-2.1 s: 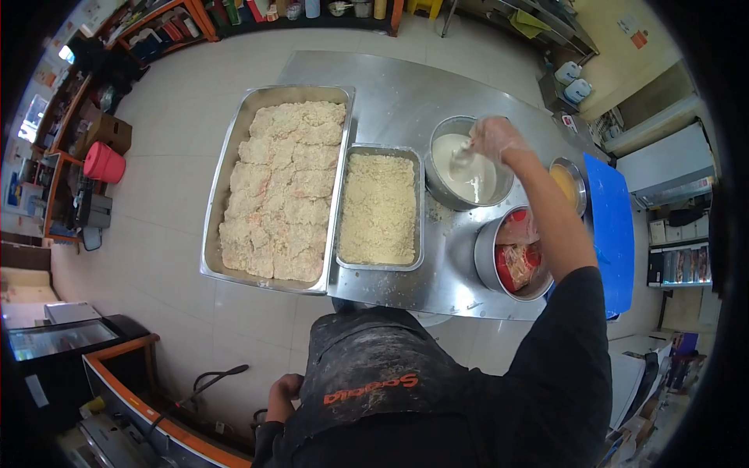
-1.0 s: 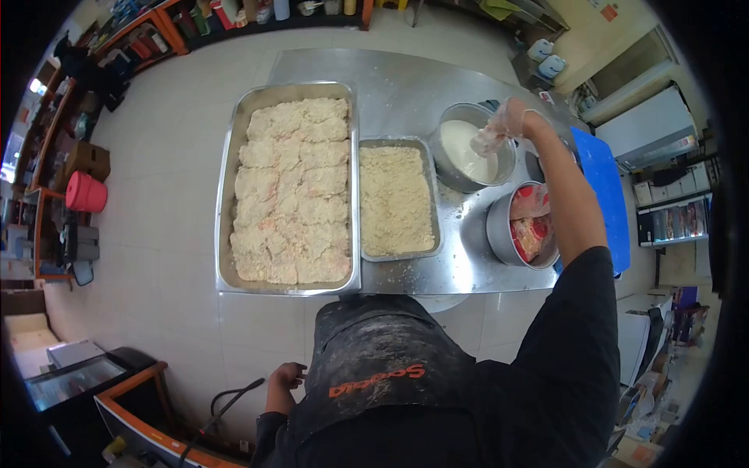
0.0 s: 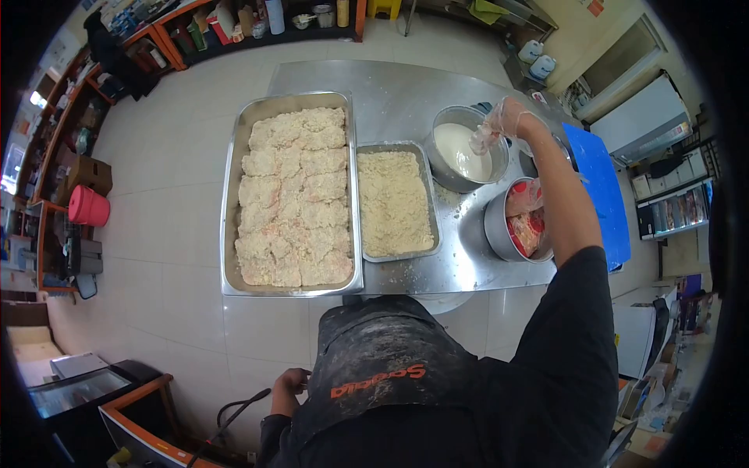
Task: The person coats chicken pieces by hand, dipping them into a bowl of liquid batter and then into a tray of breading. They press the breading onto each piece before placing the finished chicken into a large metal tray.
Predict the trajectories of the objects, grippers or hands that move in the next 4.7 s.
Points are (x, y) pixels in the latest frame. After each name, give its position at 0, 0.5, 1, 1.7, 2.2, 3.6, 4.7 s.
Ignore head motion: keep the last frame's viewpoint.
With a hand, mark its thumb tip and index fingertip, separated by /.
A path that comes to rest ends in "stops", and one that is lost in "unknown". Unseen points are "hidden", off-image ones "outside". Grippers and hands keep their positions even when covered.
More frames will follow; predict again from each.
chicken fillet: (481, 139) (415, 204) (393, 220) hidden hidden hidden hidden
left hand: (305, 380)/(314, 375) (310, 375)/(317, 374) (313, 393)/(321, 391) (310, 381)/(316, 376) (319, 407)/(319, 400) (314, 393)/(319, 387) (305, 398)/(305, 390)
right hand: (491, 124)/(496, 124) (431, 187)/(433, 177) (375, 199)/(371, 176) (412, 197)/(393, 171) (403, 207)/(398, 180) (386, 233)/(401, 201) (369, 200)/(380, 173)

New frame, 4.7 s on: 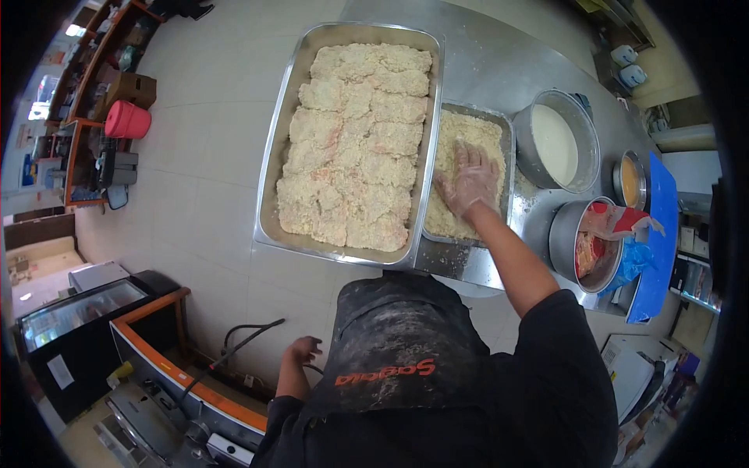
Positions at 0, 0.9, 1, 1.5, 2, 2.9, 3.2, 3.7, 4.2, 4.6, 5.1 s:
chicken fillet: hidden hidden hidden hidden hidden (457, 189) (483, 169) (356, 45) (319, 60) (323, 60) hidden
left hand: (318, 352)/(320, 342) (321, 349)/(328, 345) (320, 347)/(326, 342) (326, 341)/(331, 335) (329, 352)/(335, 349) (321, 346)/(331, 339) (320, 342)/(328, 331) (325, 344)/(332, 340) (332, 359)/(335, 352) (322, 346)/(327, 336) (327, 351)/(331, 348)
right hand: (445, 169)/(463, 141) (463, 124)/(473, 128) (461, 128)/(472, 129) (458, 130)/(471, 134) (456, 136)/(468, 139) (472, 192)/(475, 170) (500, 171)/(500, 155) (369, 41)/(371, 43) (333, 57)/(344, 51) (308, 97)/(313, 65) (562, 85)/(533, 56)

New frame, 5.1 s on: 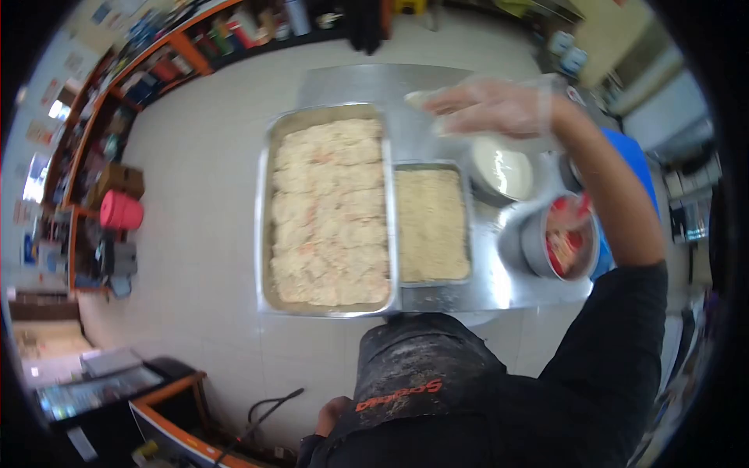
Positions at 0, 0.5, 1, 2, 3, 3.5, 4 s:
red and clear plastic bag of chicken: (570, 214) (570, 214) (568, 213) hidden hidden hidden (546, 202)
left hand: (347, 405)/(351, 402) (401, 359)/(398, 354) (424, 401)/(419, 393) (454, 392)/(451, 387) (456, 401)/(455, 402) (428, 385)/(427, 382) (434, 395)/(432, 386)
right hand: (452, 129)/(435, 110) (605, 245)/(603, 239) (568, 236)/(566, 226) unknown

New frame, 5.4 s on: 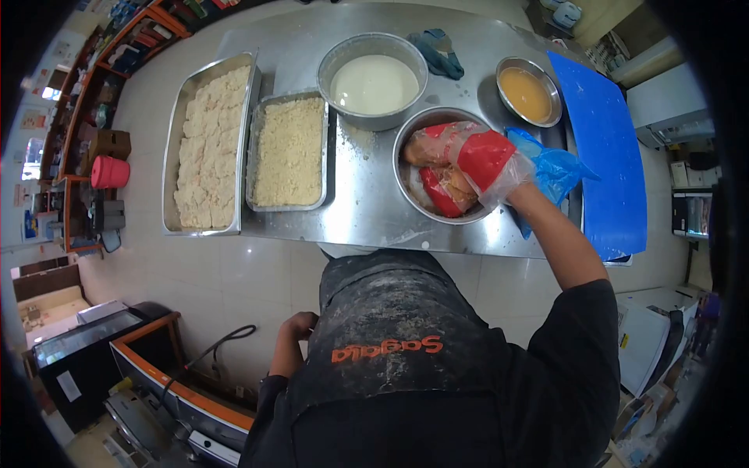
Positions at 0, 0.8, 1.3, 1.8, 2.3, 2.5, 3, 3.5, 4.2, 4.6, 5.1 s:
chicken fillet: hidden hidden hidden (393, 88) (347, 77) (351, 81) (383, 92) (345, 59) (353, 68) (366, 68) (364, 70)
red and clear plastic bag of chicken: (470, 156) (470, 161) (471, 161) (449, 155) stops
left hand: (319, 332)/(324, 326) (321, 332)/(323, 335) (318, 331)/(322, 331) (300, 318)/(307, 317) (272, 323)/(281, 325) (264, 325)/(273, 327) (263, 318)/(275, 312) (247, 329)/(250, 324) (229, 311)/(237, 313) (231, 311)/(239, 313) (238, 310)/(244, 312)
right hand: (470, 169)/(463, 152) (460, 175)/(462, 161) (465, 188)/(464, 165) (418, 75)/(431, 74) (355, 75)/(365, 76) (361, 77)/(369, 76) (383, 92)/(397, 89) (357, 55)/(366, 59) (367, 62)/(378, 60) (378, 54)/(389, 56) (382, 63)/(391, 61)

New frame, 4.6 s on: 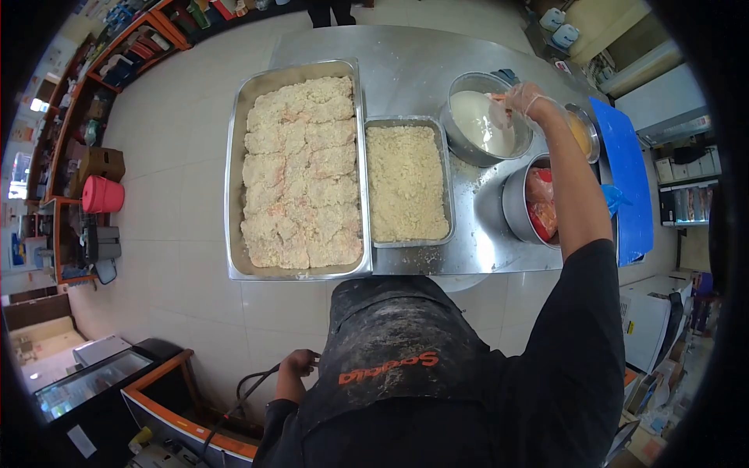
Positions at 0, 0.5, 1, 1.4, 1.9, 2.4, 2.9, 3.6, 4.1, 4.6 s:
chicken fillet: (500, 112) (498, 114) (452, 164) (399, 184) (399, 184) hidden hidden hidden hidden hidden
left hand: (314, 357)/(321, 357) (312, 354)/(316, 355) (316, 351)/(320, 351) (308, 354)/(314, 352) (320, 364)/(328, 357) (311, 352)/(320, 341) (318, 364)/(326, 359) (308, 356)/(317, 349) (317, 375)/(326, 366) (312, 353)/(319, 347)
right hand: (509, 101)/(512, 103) (510, 110)/(514, 108) (469, 148)/(470, 151) (431, 170)/(428, 147) (415, 178)/(406, 154) (399, 224)/(426, 201) (384, 182)/(379, 150) (432, 180)/(416, 154) (405, 206)/(409, 176) (387, 186)/(397, 148)

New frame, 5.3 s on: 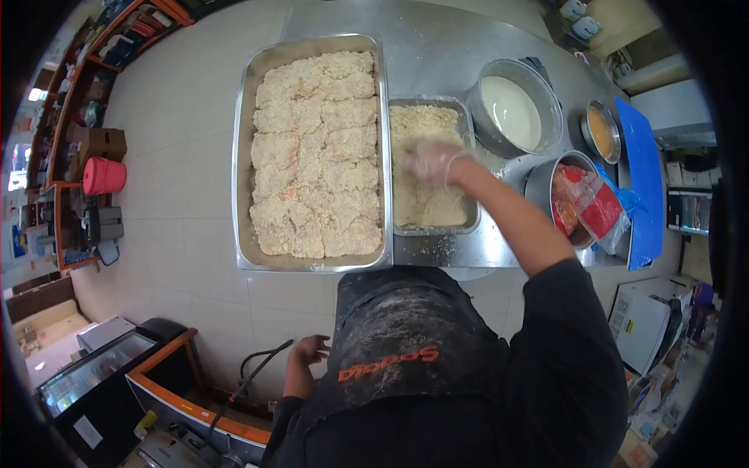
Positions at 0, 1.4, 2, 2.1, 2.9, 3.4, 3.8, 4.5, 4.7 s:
chicken fillet: hidden hidden hidden hidden hidden hidden (420, 175) (433, 191) (432, 196)
left hand: (322, 348)/(329, 338) (325, 334)/(333, 331) (324, 349)/(331, 346) (324, 348)/(332, 346) (316, 351)/(325, 341) (325, 341)/(334, 334) (326, 346)/(330, 340) (327, 337)/(330, 333) (312, 315)/(319, 310)
right hand: (414, 164)/(418, 142) (422, 203)/(449, 182) (427, 196)/(439, 168) (422, 196)/(434, 163) (402, 192)/(414, 150) (423, 193)/(415, 168) (436, 173)/(436, 167) (445, 182)/(449, 170) (443, 185)/(448, 175)

